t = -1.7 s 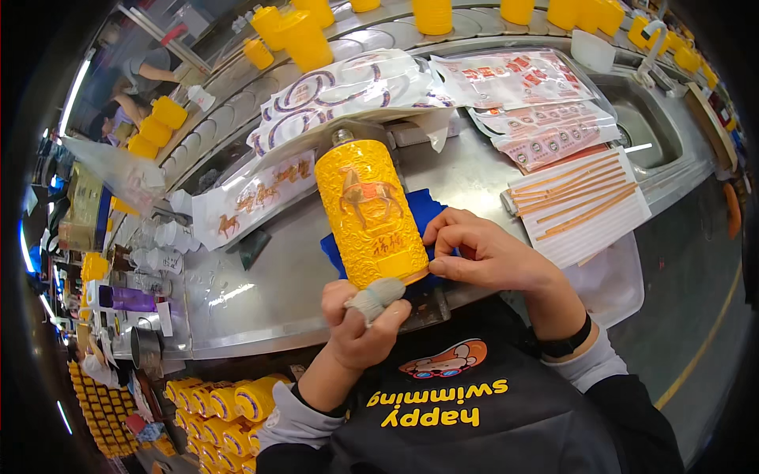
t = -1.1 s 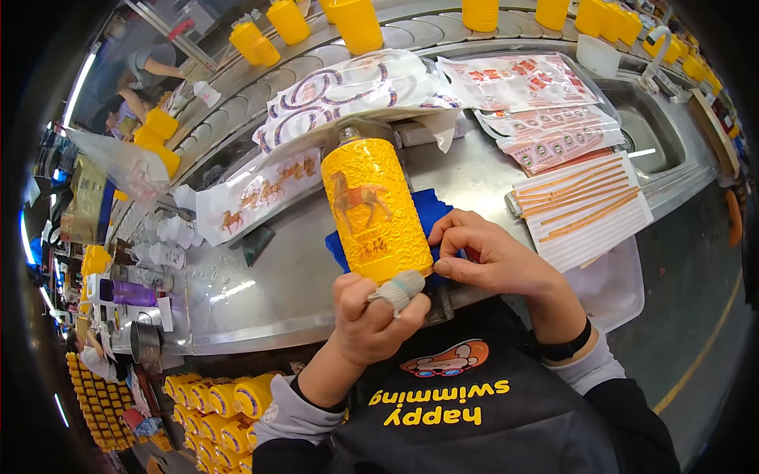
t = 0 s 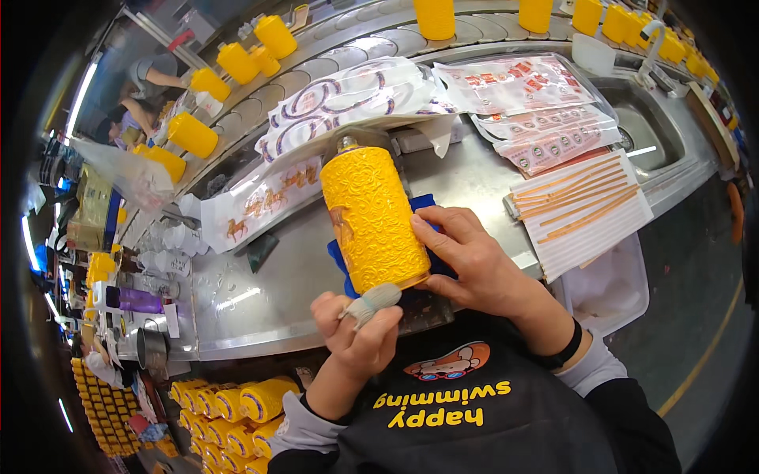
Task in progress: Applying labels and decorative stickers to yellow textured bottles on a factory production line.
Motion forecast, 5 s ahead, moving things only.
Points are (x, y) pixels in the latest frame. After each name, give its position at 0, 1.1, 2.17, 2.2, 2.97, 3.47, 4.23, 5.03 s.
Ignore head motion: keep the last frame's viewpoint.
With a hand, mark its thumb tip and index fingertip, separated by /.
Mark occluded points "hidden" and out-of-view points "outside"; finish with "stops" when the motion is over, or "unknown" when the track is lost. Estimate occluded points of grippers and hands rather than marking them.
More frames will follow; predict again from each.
yellow textured bottle: (374, 219) (378, 216) (374, 219) (376, 219) (376, 221) (380, 218) (377, 226) (385, 238)
thin orange decal strip: (412, 282) (403, 283) (394, 286) (396, 286) (394, 289) (401, 285) hidden hidden
left hand: (393, 312)/(395, 312) (400, 277)/(376, 238) (394, 282)/(352, 245) (394, 278)/(354, 243) (395, 286)/(347, 248) (403, 281)/(363, 239) (376, 300)/(337, 258) (394, 318)/(350, 270)
right hand: (428, 280)/(417, 221) (439, 297)/(435, 292) (440, 301)/(435, 292) (442, 301)/(436, 291) (438, 302)/(435, 297) (443, 297)/(441, 291) (551, 83)/(532, 80) (504, 76)/(504, 75)

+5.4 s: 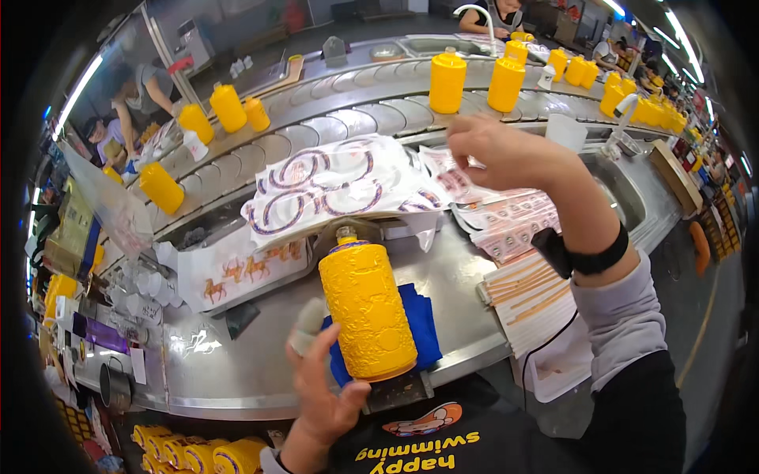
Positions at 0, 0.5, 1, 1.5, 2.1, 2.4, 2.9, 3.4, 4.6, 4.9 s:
red squeegee with grey edge: hidden hidden hidden hidden hidden hidden (416, 285) (405, 271) (412, 295) (412, 295)
red Chinese character decal: (460, 178) (419, 280) (422, 299) (369, 307) (369, 299) stops
left hand: (373, 376)/(333, 325) (406, 290)/(406, 280) (403, 369)/(371, 313) (384, 363)/(342, 314) (369, 319)/(330, 276) (368, 321)/(326, 275) (362, 318)/(326, 273) (366, 318)/(324, 277) (354, 315)/(325, 273) (356, 317)/(324, 274)
right hand: (474, 168)/(473, 163) (445, 271)/(438, 250) (434, 292)/(445, 281) (374, 277)/(381, 267) (369, 270)/(381, 260) (369, 270)/(379, 260) (389, 299)/(390, 245) (384, 310)/(365, 266) (392, 305)/(393, 254) (394, 304)/(391, 255)

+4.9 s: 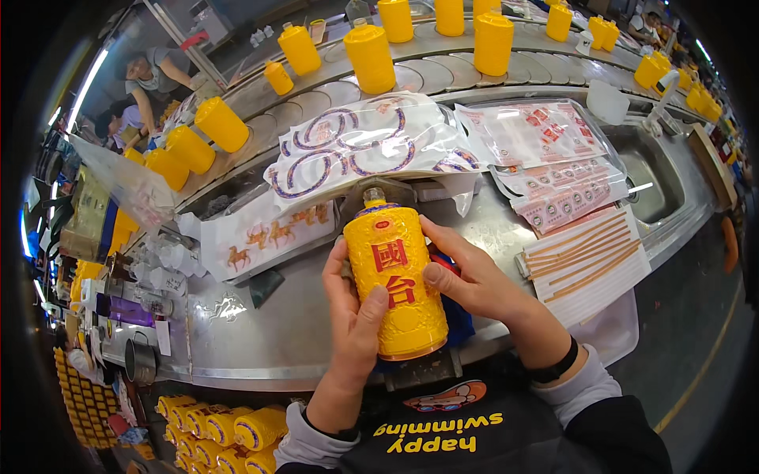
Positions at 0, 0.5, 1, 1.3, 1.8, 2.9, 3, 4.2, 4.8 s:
red squeegee with grey edge: (444, 264) (441, 261) (441, 259) (442, 261) (436, 244) (432, 218) (435, 221) (421, 233) (431, 268)
red Chinese character decal: (394, 268) (393, 267) (393, 266) (392, 268) hidden (396, 268) (397, 268) (397, 283) (390, 272)
right hand: (423, 274)/(422, 220) (422, 270)/(421, 218) (423, 268)/(422, 218) (423, 270)/(422, 217) (432, 250)/(444, 228) (436, 235)/(420, 205) (436, 229)/(427, 202) (408, 224)/(408, 208) (417, 259)/(420, 248)

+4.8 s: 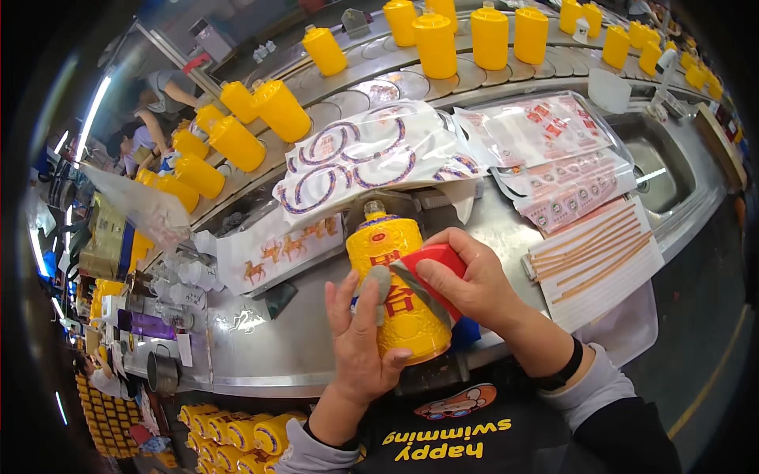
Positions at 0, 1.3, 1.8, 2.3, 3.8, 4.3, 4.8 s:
red squeegee with grey edge: (432, 275) hidden hidden hidden hidden hidden (443, 257)
round green emblem decal: hidden hidden hidden hidden (565, 183) (392, 307) (418, 311)
left hand: (414, 351)/(370, 280) (427, 362)/(379, 308) (398, 349)/(358, 312) (396, 348)/(356, 310) (399, 371)/(383, 315) (388, 315)/(391, 310) (396, 330)/(398, 319)
right hand: (417, 268)/(422, 256) (571, 162)/(547, 153) (623, 191)/(614, 177) (615, 193)/(605, 173) (573, 190)/(574, 185) (422, 332)/(405, 315) (434, 308)/(434, 301)

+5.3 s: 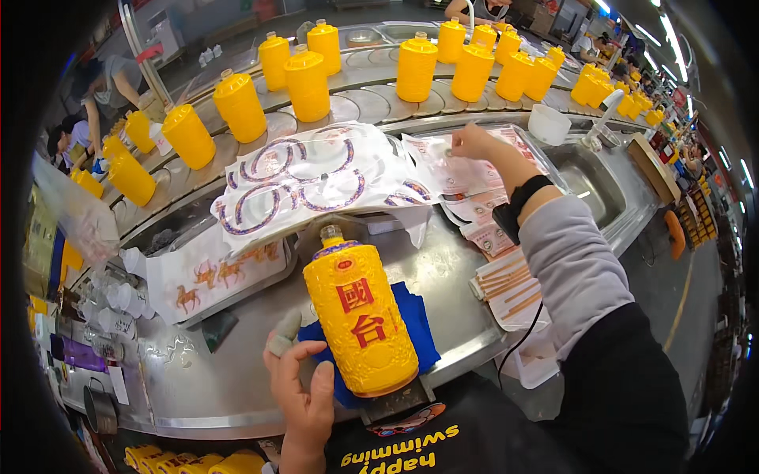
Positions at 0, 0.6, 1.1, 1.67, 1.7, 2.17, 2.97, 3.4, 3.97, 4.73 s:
red squeegee with grey edge: hidden hidden hidden (422, 326) (422, 326) (425, 326) (425, 325) (426, 324) (429, 322) (430, 347)
round green emblem decal: (451, 154) (413, 299) (379, 340) (375, 344) stops
left hand: (323, 370)/(319, 348) (323, 356)/(310, 319) (369, 363)/(325, 317) (369, 367)/(323, 318) (369, 367)/(323, 318) (362, 370)/(323, 318) (360, 370)/(321, 318) (358, 369)/(322, 317) (361, 368)/(321, 317) (362, 376)/(319, 332)
right hand: (448, 154)/(454, 148) (434, 290)/(441, 282) (392, 342)/(399, 329) (391, 348)/(402, 327) (391, 348)/(402, 327) (395, 353)/(404, 326) (396, 355)/(404, 326) unknown

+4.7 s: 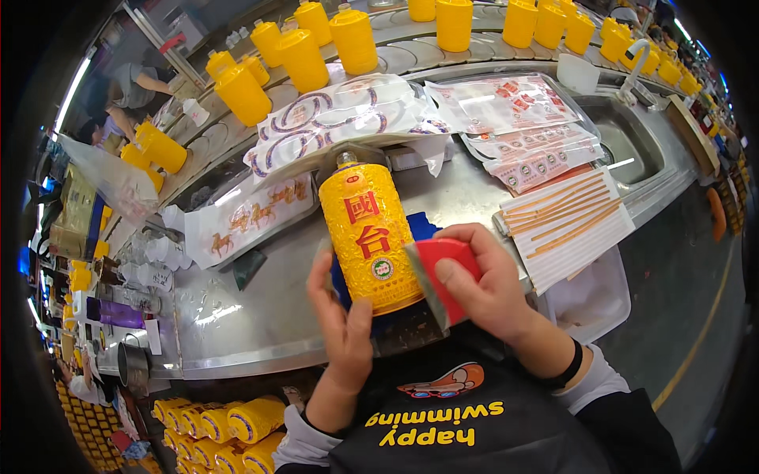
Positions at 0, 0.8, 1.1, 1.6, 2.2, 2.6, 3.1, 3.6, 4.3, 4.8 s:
red squeegee with grey edge: (444, 275) (439, 278) (440, 277) (447, 250) (432, 259) (431, 257) (428, 262) (439, 274) (445, 232) (443, 232)
left hand: (371, 302)/(332, 256) (357, 290)/(332, 256) (374, 281)/(337, 248) (378, 278)/(339, 243) (358, 279)/(336, 244) (365, 284)/(340, 244) (372, 291)/(337, 249) (380, 327)/(378, 304) (387, 320)/(370, 289) (352, 263)/(319, 220)
right hand: (438, 264)/(436, 238) (432, 269)/(429, 250) (433, 267)/(429, 248) (446, 256)/(444, 222) (430, 281)/(389, 262) (431, 272)/(394, 256) (422, 250)/(427, 226) (432, 261)/(433, 239) (433, 232)/(433, 201) (433, 223)/(432, 202)

